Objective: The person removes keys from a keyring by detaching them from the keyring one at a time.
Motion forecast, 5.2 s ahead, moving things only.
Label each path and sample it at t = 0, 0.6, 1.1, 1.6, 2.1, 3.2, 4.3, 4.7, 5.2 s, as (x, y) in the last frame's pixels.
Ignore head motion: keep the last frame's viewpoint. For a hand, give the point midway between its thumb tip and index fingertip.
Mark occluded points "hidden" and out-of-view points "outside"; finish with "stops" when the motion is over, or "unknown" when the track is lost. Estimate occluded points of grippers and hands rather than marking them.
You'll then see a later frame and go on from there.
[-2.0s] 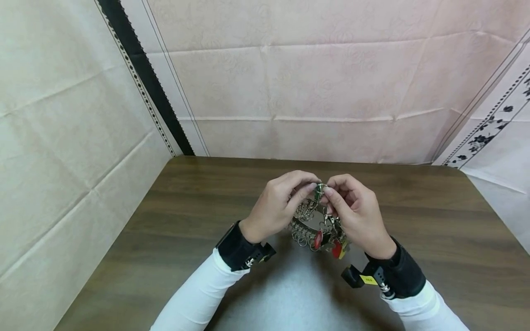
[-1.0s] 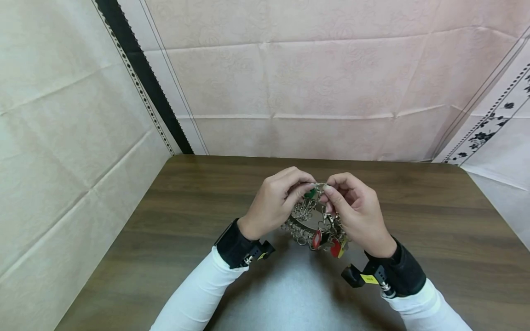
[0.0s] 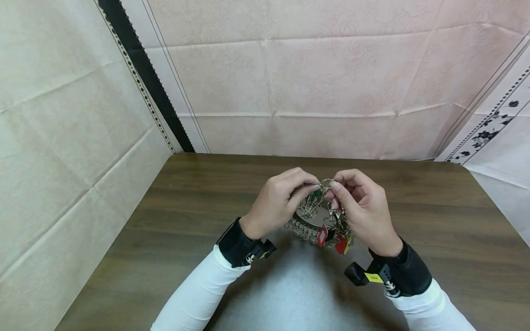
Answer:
right hand: (330, 186) (328, 187) (328, 188) (324, 189) (323, 194) (324, 197) (326, 193) (328, 192) (330, 190)

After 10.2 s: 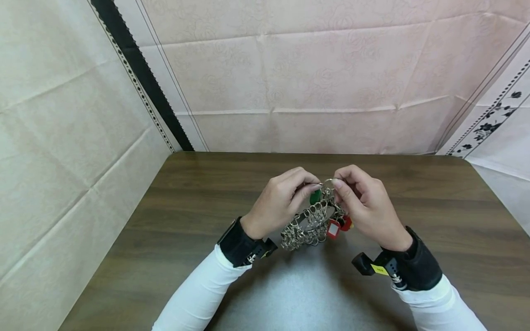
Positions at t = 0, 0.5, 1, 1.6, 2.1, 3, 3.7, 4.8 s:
key with green tag: (316, 197) (315, 196) (315, 198) (320, 200) (313, 194) (296, 186) (288, 187) (281, 197)
left hand: (317, 188) (317, 188) (318, 190) (321, 194) (314, 185) (294, 176) (286, 178) (280, 190)

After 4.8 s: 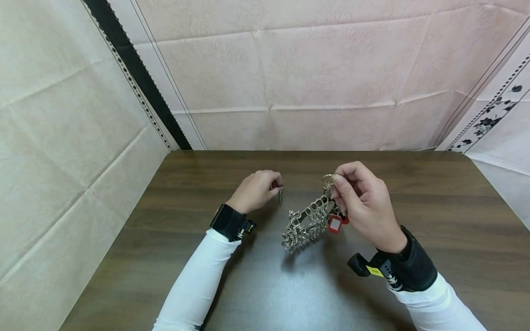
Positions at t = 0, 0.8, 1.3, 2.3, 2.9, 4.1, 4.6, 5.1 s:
large metal keyring with clips and tagged keys: (313, 222) (310, 221) (309, 223) (305, 221) (302, 218) (294, 210) stops
left hand: (278, 189) (263, 191) (265, 193) (315, 190) (311, 183) (296, 170) stops
right hand: (331, 182) (328, 183) (326, 184) (322, 187) (323, 186) (309, 216) (301, 221) (308, 221)

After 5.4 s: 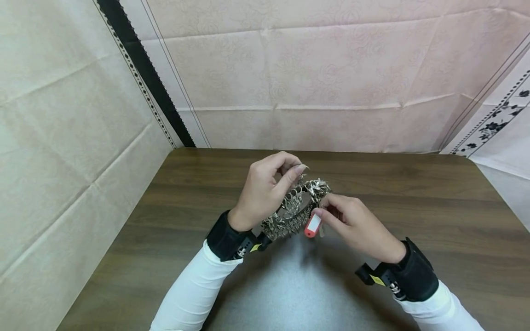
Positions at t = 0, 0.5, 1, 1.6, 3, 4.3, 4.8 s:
large metal keyring with clips and tagged keys: (296, 209) (299, 208) (305, 210) (319, 219) (337, 222) (321, 227) (318, 223)
left hand: (301, 169) (302, 169) (308, 174) (314, 179) (325, 222) (325, 195) (320, 186)
right hand: (317, 215) (330, 199) (342, 189) (345, 185) (348, 178) (332, 188) (332, 186)

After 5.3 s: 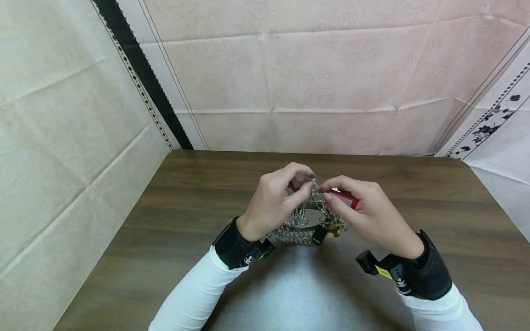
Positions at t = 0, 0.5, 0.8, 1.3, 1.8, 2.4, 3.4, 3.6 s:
left hand: (310, 181) (310, 183) (312, 185) (314, 191) (316, 193) (320, 195) (315, 189) (314, 187)

